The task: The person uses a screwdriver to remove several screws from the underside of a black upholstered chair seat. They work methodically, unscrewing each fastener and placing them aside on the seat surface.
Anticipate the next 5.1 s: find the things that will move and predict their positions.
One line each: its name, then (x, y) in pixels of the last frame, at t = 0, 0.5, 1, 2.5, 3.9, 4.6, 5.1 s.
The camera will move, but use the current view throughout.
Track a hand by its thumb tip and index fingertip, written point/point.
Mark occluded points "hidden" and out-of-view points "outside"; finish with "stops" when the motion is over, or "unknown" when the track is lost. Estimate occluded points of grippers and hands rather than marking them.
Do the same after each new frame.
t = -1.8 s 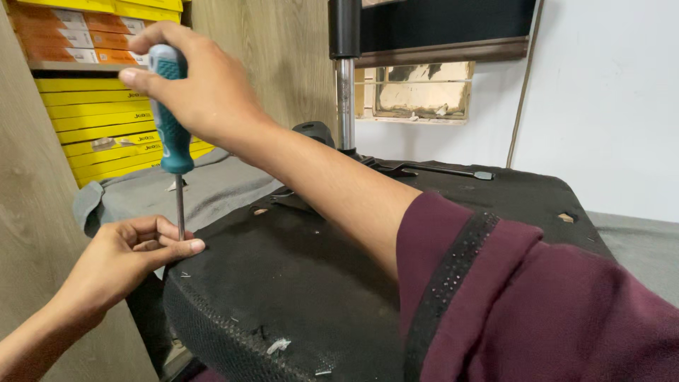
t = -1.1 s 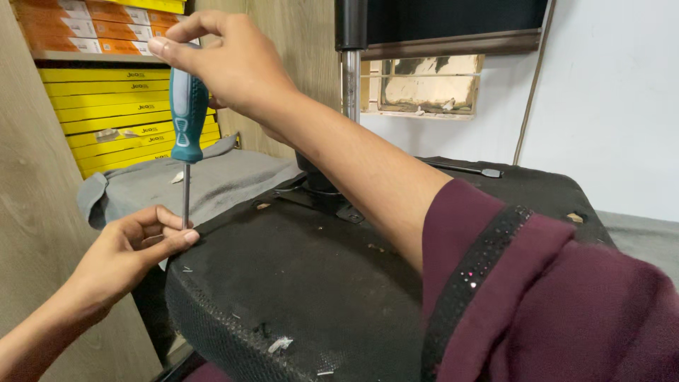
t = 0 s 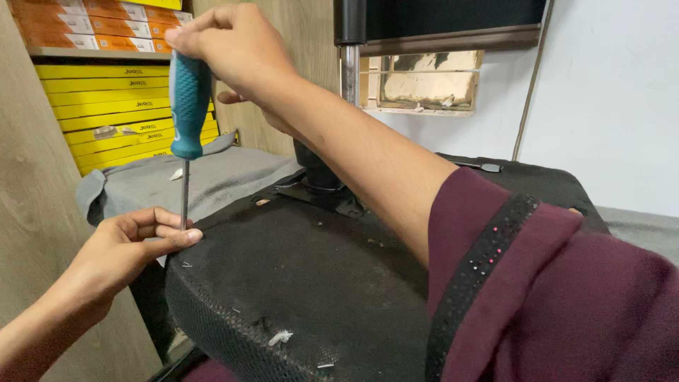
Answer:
teal-handled screwdriver: (188, 134) (192, 134) (170, 132) (175, 133) (178, 133) stops
right hand: (171, 40)/(181, 45) (181, 49)/(197, 39) (133, 37)/(142, 19) (176, 44)/(146, 28) (176, 49)/(157, 25) (155, 33)/(159, 31) (168, 44)/(168, 36)

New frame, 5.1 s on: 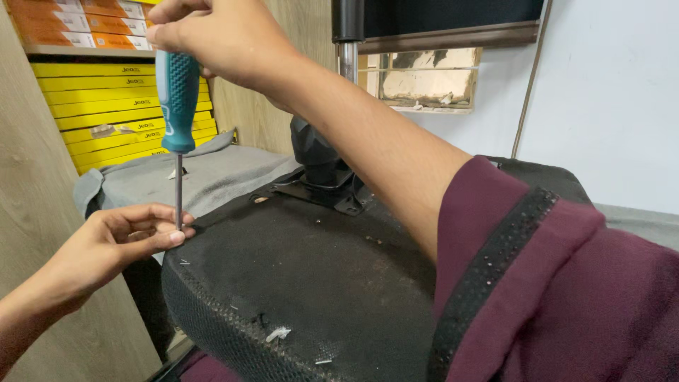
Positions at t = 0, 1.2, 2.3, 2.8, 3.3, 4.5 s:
right hand: (165, 40)/(165, 32) (160, 32)/(170, 31) (161, 47)/(166, 19) (159, 43)/(167, 28) (186, 46)/(173, 23) (204, 46)/(173, 19)

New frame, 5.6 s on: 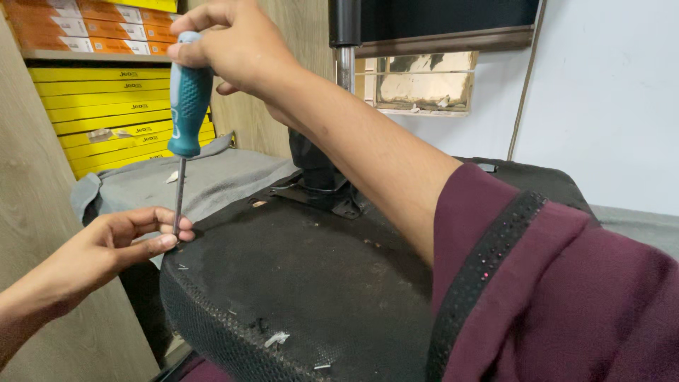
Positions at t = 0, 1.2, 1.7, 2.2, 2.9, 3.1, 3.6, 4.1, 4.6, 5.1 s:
teal-handled screwdriver: (187, 133) (177, 130) (177, 131) (184, 133) (176, 130) (175, 130) (165, 128) (171, 130) (185, 128) (178, 127)
left hand: (179, 234)/(185, 230) (182, 236)/(179, 229) (175, 234)/(184, 225) (182, 240)/(186, 228) (179, 235)/(192, 232) (179, 235)/(187, 238) (190, 238)/(187, 235) (180, 237)/(183, 244) (178, 241)/(171, 242) (181, 242)/(175, 241)
right hand: (174, 54)/(178, 36) (188, 52)/(162, 14) (169, 47)/(167, 20) (160, 36)/(170, 25) (160, 39)/(164, 14) (168, 40)/(158, 21) (158, 36)/(160, 31) (142, 43)/(146, 21) (177, 45)/(178, 24) (185, 54)/(160, 17)

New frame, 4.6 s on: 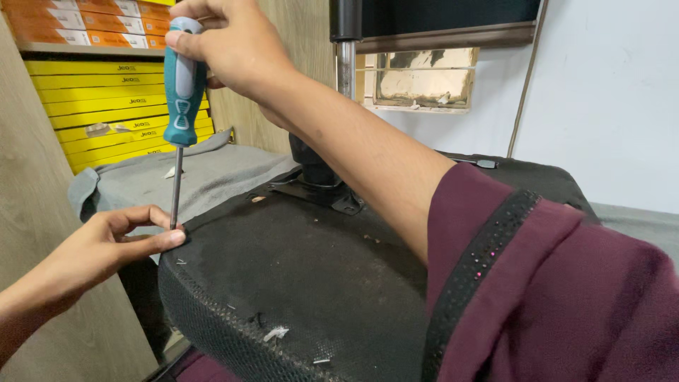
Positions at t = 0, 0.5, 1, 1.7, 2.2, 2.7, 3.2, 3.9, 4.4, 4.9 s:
teal-handled screwdriver: (181, 124) (175, 123) (173, 121) (168, 117) (168, 120) (164, 121) (175, 121) (191, 127) (181, 127) (172, 123)
left hand: (176, 237)/(168, 239) (178, 238)/(172, 237) (177, 233)/(181, 235) (168, 222)/(183, 223) (177, 230)/(183, 231) (176, 231)/(185, 231) (175, 230)/(182, 229) (176, 230)/(178, 235) (181, 235)/(182, 237) (176, 238)/(187, 235)
right hand: (173, 39)/(174, 18) (181, 48)/(156, 11) (172, 44)/(150, 4) (163, 35)/outside (147, 33)/(157, 12) (181, 42)/(133, 8) (139, 47)/(157, 10) (183, 57)/(194, 30) (162, 42)/(165, 21) (150, 46)/(158, 16)

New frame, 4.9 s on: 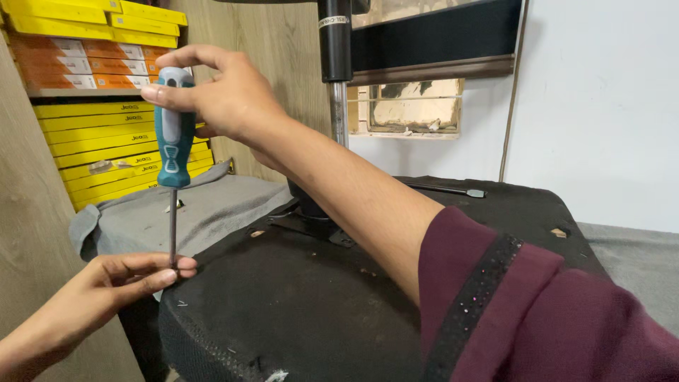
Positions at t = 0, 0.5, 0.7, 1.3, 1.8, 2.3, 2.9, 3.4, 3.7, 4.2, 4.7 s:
teal-handled screwdriver: (174, 166) (167, 167) (172, 168) (168, 163) (166, 163) (167, 163) (163, 158) (156, 158) (165, 158) (169, 158) (179, 160)
left hand: (176, 274)/(187, 270) (186, 273)/(180, 277) (170, 272)/(182, 271) (175, 271)/(175, 268) (180, 268)/(173, 275) (172, 265)/(181, 269) (172, 264)/(177, 263) (180, 265)/(178, 271) (176, 265)/(178, 264) (188, 267)/(179, 274) (174, 260)/(189, 263)
right hand: (154, 98)/(162, 71) (137, 103)/(142, 70) (154, 96)/(146, 56) (161, 94)/(153, 50) (132, 86)/(129, 53) (146, 86)/(138, 61) (160, 74)/(140, 54) (115, 89)/(121, 50) (141, 83)/(130, 53) (128, 85)/(140, 52) (180, 83)/(172, 53)

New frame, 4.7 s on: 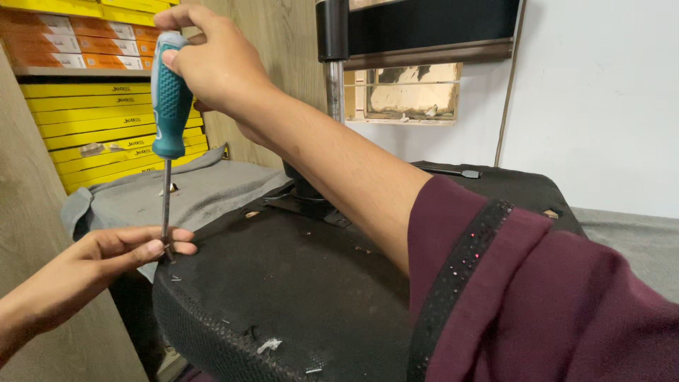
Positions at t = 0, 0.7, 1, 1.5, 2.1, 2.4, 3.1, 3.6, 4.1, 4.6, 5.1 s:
teal-handled screwdriver: (170, 137) (157, 133) (158, 135) (155, 136) (157, 134) (162, 134) (155, 130) (146, 131) (144, 131) (137, 132) (144, 131)
left hand: (167, 240)/(182, 244) (173, 243)/(176, 240) (170, 245)/(179, 247) (165, 243)/(182, 247) (176, 249)/(163, 257) (161, 238)/(176, 245) (177, 245)/(166, 255) (162, 246)/(173, 247) (168, 247)/(161, 257) (157, 245)/(172, 244) (173, 243)/(173, 250)
right hand: (169, 56)/(160, 23) (135, 55)/(135, 11) (136, 62)/(137, 31) (138, 52)/(135, 7) (115, 47)/(140, 9) (151, 50)/(154, 29) (126, 49)/(125, 9) (123, 44)/(117, 1) (110, 57)/outside (99, 65)/(103, 17) (95, 70)/(110, 25)

